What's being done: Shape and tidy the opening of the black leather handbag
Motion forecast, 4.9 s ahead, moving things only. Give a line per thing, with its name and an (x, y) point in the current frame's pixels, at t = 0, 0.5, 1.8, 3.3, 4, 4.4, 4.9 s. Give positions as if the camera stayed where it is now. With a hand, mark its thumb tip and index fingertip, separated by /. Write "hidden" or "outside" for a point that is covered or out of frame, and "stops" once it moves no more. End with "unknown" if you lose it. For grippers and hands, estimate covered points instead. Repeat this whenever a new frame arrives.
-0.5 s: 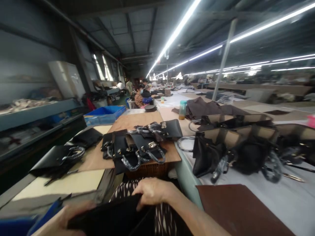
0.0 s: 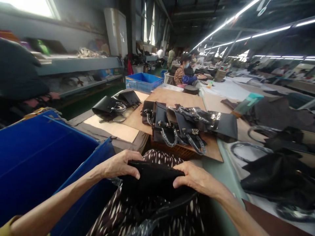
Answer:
black leather handbag: (155, 189) (155, 185) (157, 184) (156, 182) (152, 186) (152, 180) (151, 182)
left hand: (141, 179)/(143, 169) (154, 170)/(156, 163) (160, 170)/(162, 168) (157, 162)/(157, 165) (158, 163)/(154, 166) (137, 164)/(143, 158) (143, 160)/(144, 162)
right hand: (175, 186)/(180, 186) (171, 174)/(171, 178) (170, 171)/(168, 169) (168, 163)/(170, 170) (163, 163)/(159, 167) (162, 162)/(165, 170) (162, 163)/(164, 171)

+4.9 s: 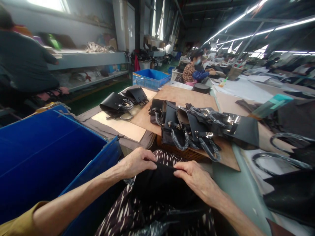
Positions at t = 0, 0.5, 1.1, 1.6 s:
left hand: (156, 167)/(156, 168) (156, 166)/(156, 170) (153, 174)/(156, 164) (151, 164)/(159, 163)
right hand: (177, 171)/(179, 180) (176, 172)/(177, 179) (164, 171)/(165, 177) (169, 172)/(166, 172)

